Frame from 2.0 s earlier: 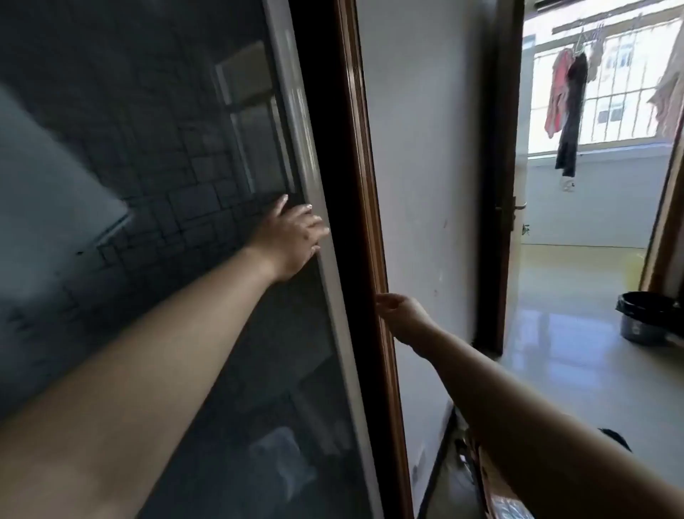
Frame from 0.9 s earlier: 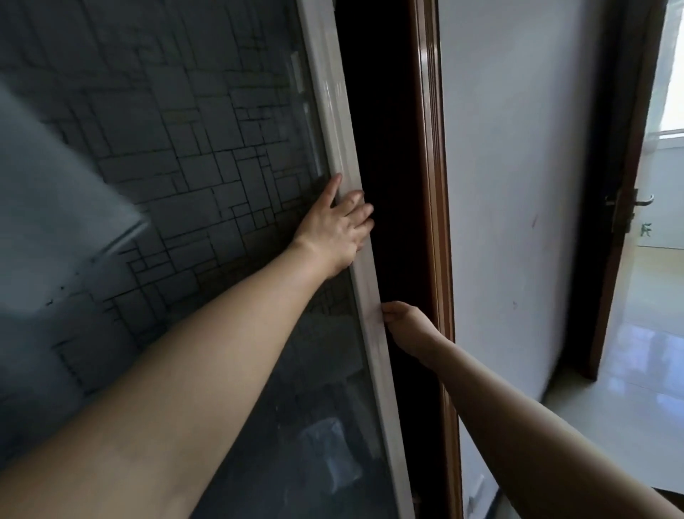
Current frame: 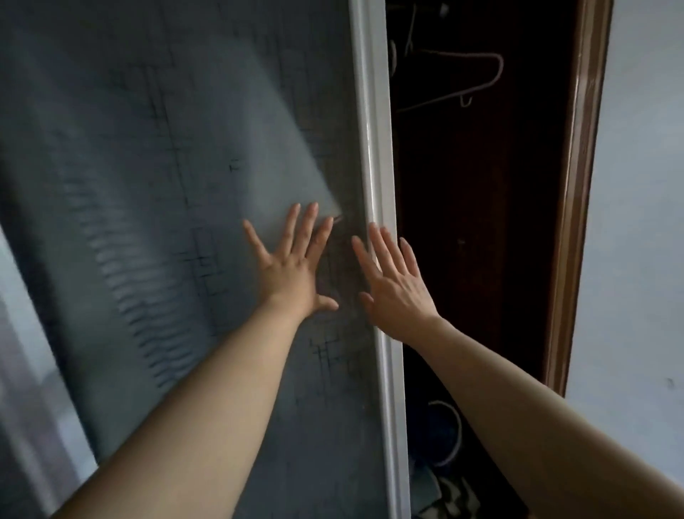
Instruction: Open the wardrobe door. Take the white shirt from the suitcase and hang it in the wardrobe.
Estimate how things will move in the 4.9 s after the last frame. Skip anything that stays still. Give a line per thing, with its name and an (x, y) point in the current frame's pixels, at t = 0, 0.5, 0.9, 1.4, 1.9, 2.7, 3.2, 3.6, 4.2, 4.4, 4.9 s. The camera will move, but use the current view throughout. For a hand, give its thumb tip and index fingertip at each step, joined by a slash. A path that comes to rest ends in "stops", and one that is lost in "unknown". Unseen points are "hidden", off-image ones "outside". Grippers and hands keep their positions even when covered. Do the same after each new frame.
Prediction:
sliding glass wardrobe door: (224, 257) (205, 237) (175, 246) (144, 284) (120, 293) hidden hidden hidden hidden hidden hidden
left hand: (344, 300)/(325, 212) (322, 301)/(299, 215) (273, 312)/(246, 222) (174, 326)/(132, 236) (212, 285)/(175, 227) (579, 440)/(561, 384) outside outside outside outside outside
right hand: (363, 290)/(361, 232) (381, 278)/(383, 221) (357, 275)/(336, 224) (276, 291)/(243, 238) (330, 302)/(308, 255) outside outside outside outside outside outside

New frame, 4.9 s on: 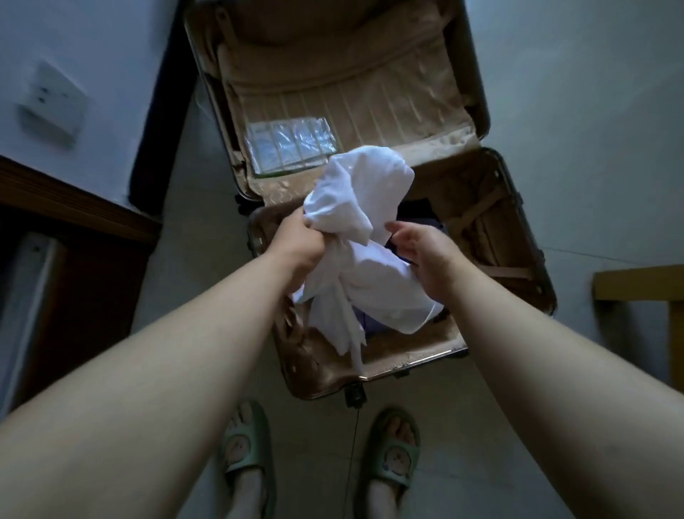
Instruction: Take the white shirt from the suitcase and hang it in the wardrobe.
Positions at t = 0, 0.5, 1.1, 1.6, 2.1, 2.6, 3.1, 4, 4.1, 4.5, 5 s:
right hand: (392, 242)/(378, 227) (497, 14)/(503, 65) unknown

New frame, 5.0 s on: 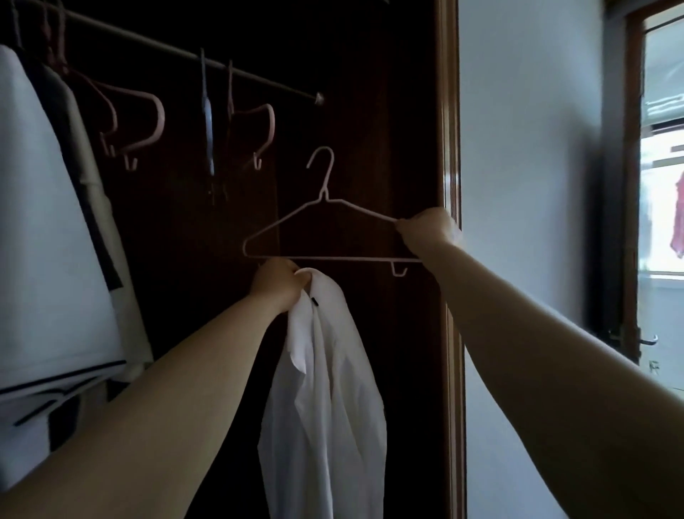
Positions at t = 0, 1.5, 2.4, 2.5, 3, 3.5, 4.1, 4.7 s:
white shirt: (324, 401) (419, 513) outside outside (401, 497) (387, 471) (371, 443) (348, 444)
pale pink hanger: (329, 228) (381, 288) (429, 364) (422, 368) (398, 344) (375, 308) (370, 252) (304, 308)
left hand: (305, 268)/(306, 278) (398, 316)/(409, 333) (317, 336)/(304, 348) (333, 327)/(320, 335) (434, 316)/(423, 321) (377, 284)/(373, 283) (372, 221)/(376, 228) (332, 256)/(298, 280)
right hand: (396, 221)/(409, 230) (439, 275)/(431, 278) (474, 327)/(480, 344) (463, 332)/(475, 349) (433, 309)/(439, 334) (455, 305)/(457, 303) (413, 343)/(408, 328) (455, 319)/(450, 323)

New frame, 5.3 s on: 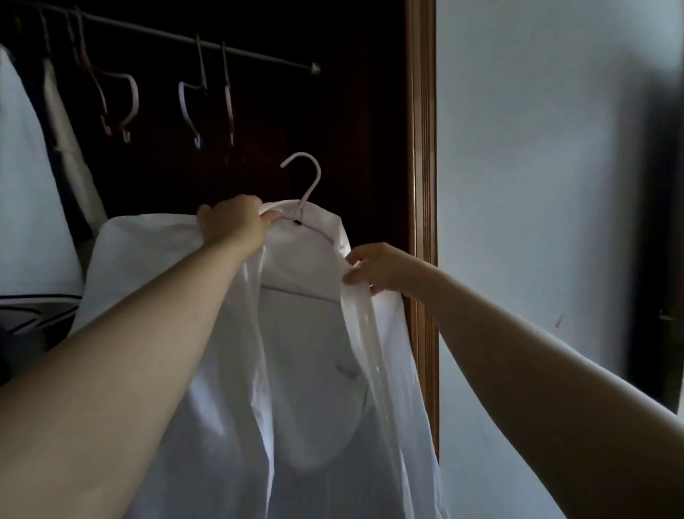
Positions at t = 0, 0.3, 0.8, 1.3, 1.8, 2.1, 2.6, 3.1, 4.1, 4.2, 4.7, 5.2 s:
white shirt: (289, 369) (285, 362) (322, 356) (373, 327) (363, 275) (344, 234) (324, 201) (312, 207) (308, 235) (307, 234) (303, 239) (300, 236)
pale pink hanger: (294, 251) (273, 234) (300, 223) (347, 192) (334, 151) (316, 127) (294, 106) (275, 123) stops
left hand: (278, 202)/(259, 222) (242, 192)/(227, 213) (276, 198)/(269, 207) (324, 185)/(315, 212) (320, 184)/(289, 154) (278, 161)/(264, 151) (268, 148)/(266, 140) (252, 150)/(247, 142) (265, 216)/(265, 217) (266, 224)/(267, 223) (279, 215)/(283, 212) (292, 213)/(294, 208)
right hand: (344, 282)/(343, 275) (347, 236)/(351, 221) (341, 202)/(345, 218) (391, 162)/(388, 176) (374, 117)/(372, 129) (351, 94)/(351, 103) (321, 71)/(324, 79) (300, 90)/(305, 90) (310, 230)/(318, 205) (320, 223)/(318, 207) (308, 205)/(312, 217) (297, 209)/(298, 216)

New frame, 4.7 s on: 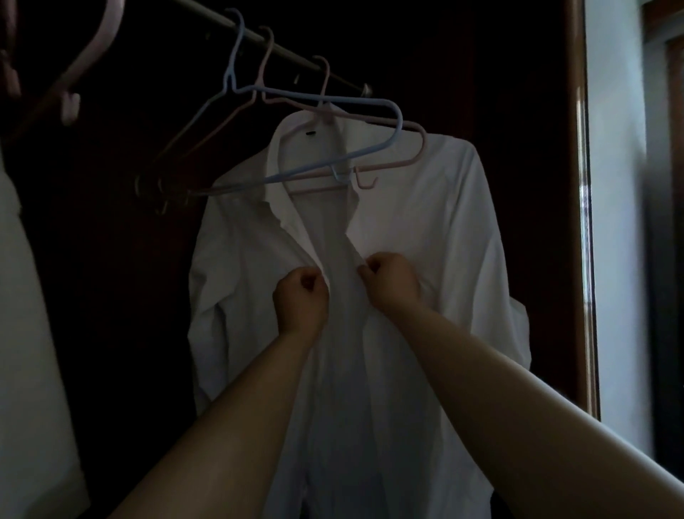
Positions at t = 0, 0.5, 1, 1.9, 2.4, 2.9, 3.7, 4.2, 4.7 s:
white shirt: (353, 316) (351, 312) (358, 318) (358, 315) (362, 322) (364, 319) (368, 320) (376, 314) (362, 316)
left hand: (316, 277)/(321, 273) (339, 276)/(341, 269) (342, 279)/(338, 272) (342, 267)/(338, 267) (332, 273)/(336, 266) (333, 275)/(332, 267) (338, 257)/(330, 257) (342, 264)/(348, 260) (335, 270)/(340, 266)
right hand: (360, 265)/(369, 283) (345, 270)/(352, 282) (346, 276)/(356, 288) (339, 279)/(338, 281) (338, 280)/(337, 282) (342, 274)/(341, 276) (334, 273)/(341, 269) (334, 272)/(346, 265) (344, 264)/(349, 274)

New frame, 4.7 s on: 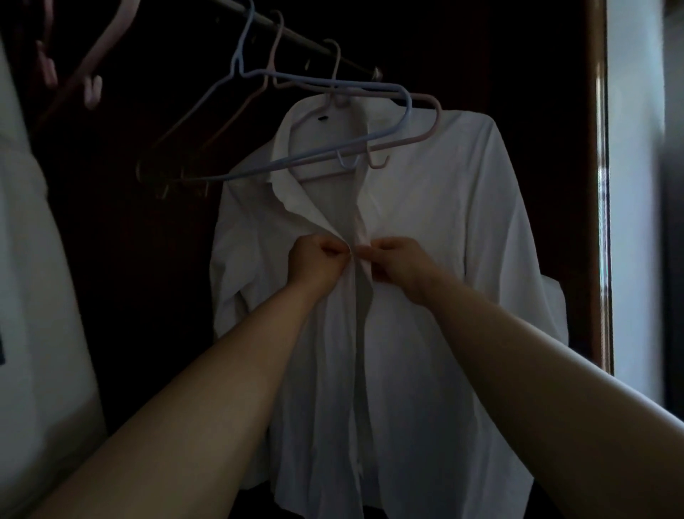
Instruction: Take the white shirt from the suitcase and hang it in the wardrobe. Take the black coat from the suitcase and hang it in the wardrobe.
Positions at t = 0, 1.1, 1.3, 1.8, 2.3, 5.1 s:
left hand: (346, 255)/(352, 251) (335, 250)/(328, 243) (340, 251)/(330, 248) (351, 248)/(338, 248) (339, 249)/(318, 240) unknown
right hand: (355, 250)/(361, 259) (350, 252)/(353, 266) (352, 251)/(352, 262) (347, 256)/(347, 262) (344, 257)/(342, 263) unknown

